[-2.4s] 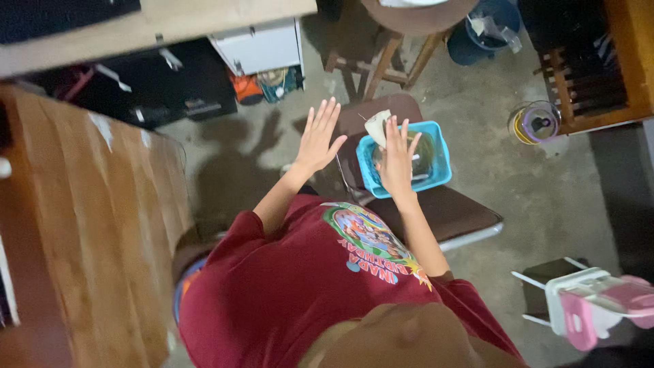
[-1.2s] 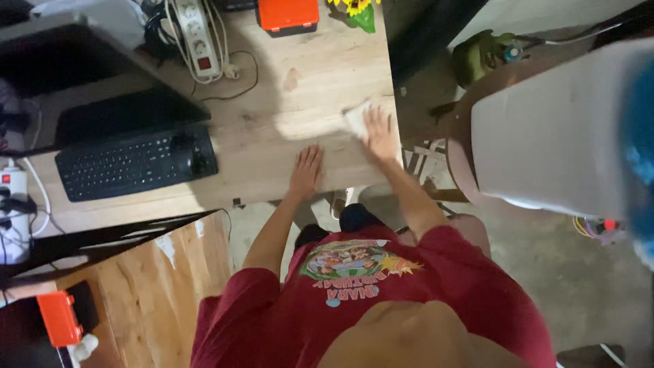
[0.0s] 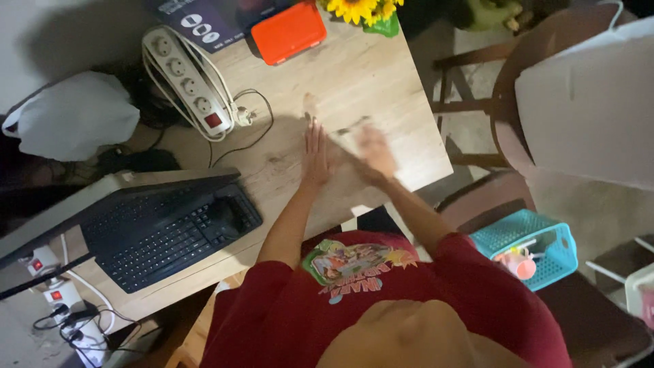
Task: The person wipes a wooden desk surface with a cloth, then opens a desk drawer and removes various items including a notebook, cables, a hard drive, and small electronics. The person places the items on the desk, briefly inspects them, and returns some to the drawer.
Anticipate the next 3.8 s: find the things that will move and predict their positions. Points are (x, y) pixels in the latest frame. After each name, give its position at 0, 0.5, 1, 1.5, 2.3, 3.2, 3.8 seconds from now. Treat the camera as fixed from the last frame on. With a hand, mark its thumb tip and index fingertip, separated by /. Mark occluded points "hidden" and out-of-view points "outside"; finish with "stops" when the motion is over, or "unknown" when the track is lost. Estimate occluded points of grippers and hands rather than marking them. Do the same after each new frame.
folded beige cloth: (360, 138) (363, 154) (434, 127) (427, 144) (412, 50) (351, 142) (365, 166)
left hand: (341, 148)/(324, 123) (348, 153)/(337, 125) (344, 186)/(341, 164) (350, 189)/(344, 161) (351, 123)/(335, 88) (345, 122)/(329, 89) (352, 147)/(339, 118)
right hand: (354, 148)/(359, 128) (351, 167)/(360, 140) (420, 132)/(442, 114) (411, 148)/(426, 123) (394, 58)/(411, 33) (339, 154)/(343, 126) (353, 174)/(364, 148)

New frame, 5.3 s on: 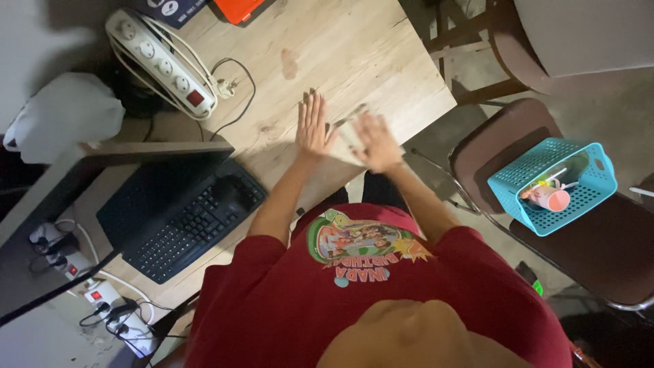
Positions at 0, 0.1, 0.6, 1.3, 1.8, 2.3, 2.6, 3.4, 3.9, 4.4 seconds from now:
folded beige cloth: (356, 133) (388, 105) (356, 75) (372, 82) (350, 124) (402, 108) (387, 146) (543, 110) (576, 59) (583, 48)
left hand: (338, 127)/(325, 96) (333, 108)/(320, 76) (332, 77)/(309, 41) (340, 77)/(320, 44) (335, 79)/(317, 47) (359, 160)/(350, 130) (363, 169)/(355, 140) (490, 162)/(496, 127) (558, 122)/(575, 84) (555, 106)/(577, 69)
right hand: (348, 148)/(348, 117) (374, 122)/(379, 89) (342, 83)/(352, 50) (362, 91)/(368, 56) (339, 139)/(345, 109) (384, 125)/(403, 94) (397, 172)/(388, 149) (562, 127)/(578, 119) (613, 65)/(640, 67) (595, 69)/(638, 50)

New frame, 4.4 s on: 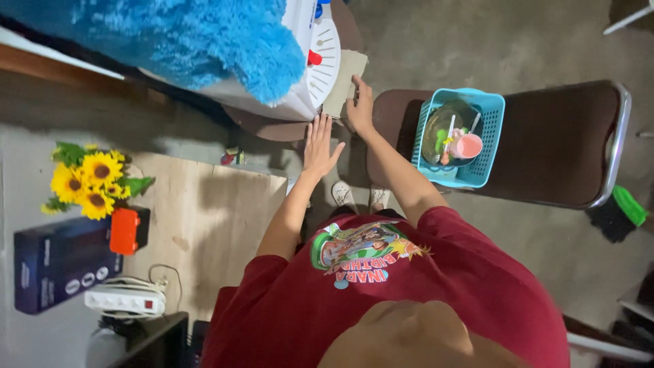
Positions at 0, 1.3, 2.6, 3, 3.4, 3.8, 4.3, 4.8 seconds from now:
folded beige cloth: (344, 82) (343, 87) (242, 220) (208, 261) (224, 231) stops
left hand: (345, 142)/(331, 115) (336, 151)/(323, 124) (274, 286)/(250, 281) (253, 294)/(231, 278) (253, 282)/(229, 271) (273, 271)/(242, 259) (280, 262)/(249, 254) (278, 263)/(246, 257)
right hand: (348, 99)/(354, 72) (349, 107)/(365, 80) (265, 221)/(254, 202) (237, 256)/(230, 236) (254, 229)/(245, 217) (297, 237)/(298, 232) (264, 254)/(273, 247) (284, 233)/(289, 230)

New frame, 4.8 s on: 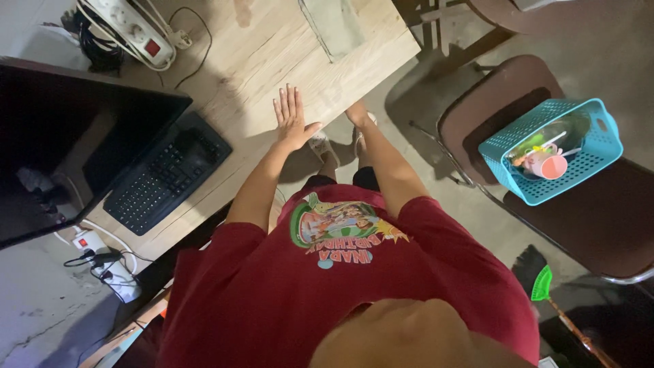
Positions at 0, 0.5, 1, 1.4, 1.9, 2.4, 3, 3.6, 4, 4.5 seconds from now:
white desk drawer: hidden (363, 122) (372, 127) (374, 130) (374, 131) (375, 118) stops
small white box with blue print: hidden (339, 144) (339, 144) (339, 144) (339, 144) (340, 146) (327, 152) (287, 74) stops
green utility knife: hidden (323, 151) (323, 151) (323, 151) (323, 151) (323, 151) (323, 151) (323, 151) (331, 136) (357, 118)
left hand: (322, 122)/(297, 88) (328, 124)/(302, 91) (329, 127)/(304, 93) (331, 128)/(304, 93) (330, 126)/(303, 92) (330, 120)/(302, 90) (310, 127)/(306, 108) (308, 130)/(306, 108) (310, 131)/(307, 109) (309, 111)/(310, 84)
right hand: (340, 99)/(341, 101) (371, 136)/(368, 138) (381, 149)/(378, 153) (385, 155)/(383, 159) (388, 156)/(385, 158) (368, 144)/(366, 130) (347, 143)/(358, 129) (351, 99)/(355, 93) (336, 141)/(339, 133) (385, 134)/(378, 123)

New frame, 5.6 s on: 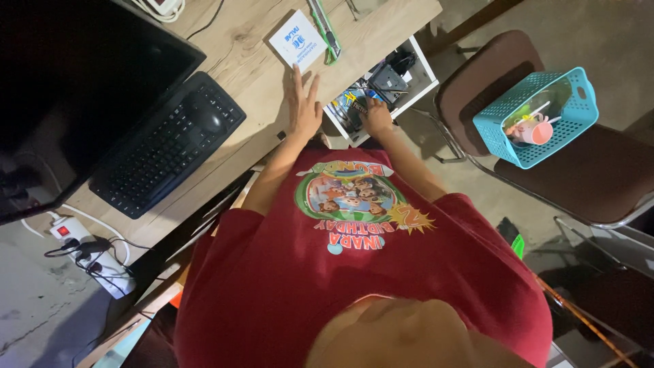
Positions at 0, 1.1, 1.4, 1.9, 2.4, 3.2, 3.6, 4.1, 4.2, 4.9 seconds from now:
hard drive with blue and yellow sticker: (350, 105) (354, 115) (390, 120) (378, 41) (348, 13) (335, 10) stops
black USB cable: hidden hidden (367, 107) outside outside (395, 19) (383, 44) (367, 61) (360, 64) (301, 32)
left hand: (319, 102)/(319, 72) (336, 111)/(315, 80) (340, 107)/(316, 79) (335, 107)/(313, 77) (334, 87)/(308, 65) (330, 83)/(316, 66) (384, 111)/(366, 92) (357, 95)/(361, 91) (349, 89)/(353, 82) (289, 73)/(289, 62)
right hand: (360, 114)/(369, 95) (356, 123)/(362, 103) (390, 124)/(393, 105) (384, 53)/(381, 27) (355, 25)/outside (380, 74)/(388, 60) (374, 73)/(371, 87) (380, 128)/(367, 115) (372, 131)/(367, 120) (379, 99)/(377, 100)

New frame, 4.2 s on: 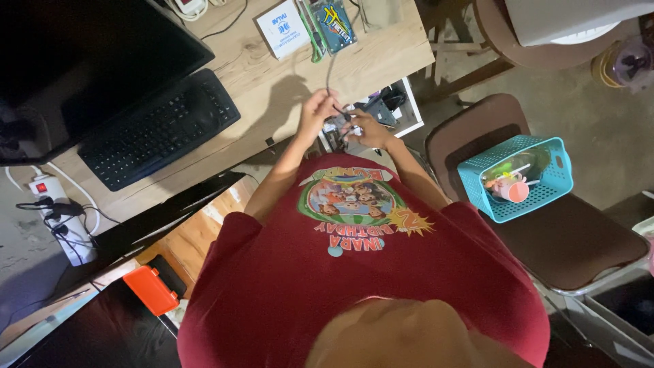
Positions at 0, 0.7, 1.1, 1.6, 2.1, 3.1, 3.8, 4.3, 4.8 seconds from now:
black USB cable: (331, 67) (284, 26) (291, 10) (343, 82) stops
black computer mouse: hidden hidden hidden hidden hidden (338, 127) (347, 134) (315, 44) (310, 24)
thin black wire: hidden hidden hidden hidden hidden (315, 114) (296, 99) (270, 53) (264, 27)
left hand: (328, 95)/(333, 90) (274, 68)/(275, 58) (273, 29)/(275, 20) (300, 87)/(295, 68) (350, 134)/(355, 136) (311, 124)/(320, 124) (276, 92)/(285, 86) (251, 75)/(264, 71) (286, 58)/(266, 44)
right hand: (345, 140)/(341, 128) (350, 107)/(349, 108) (365, 105)/(364, 110) (373, 112)/(375, 120) (384, 114)/(383, 121) (330, 138)/(347, 118) (355, 141)/(352, 122) (319, 55)/(322, 37) (314, 29)/(325, 12)

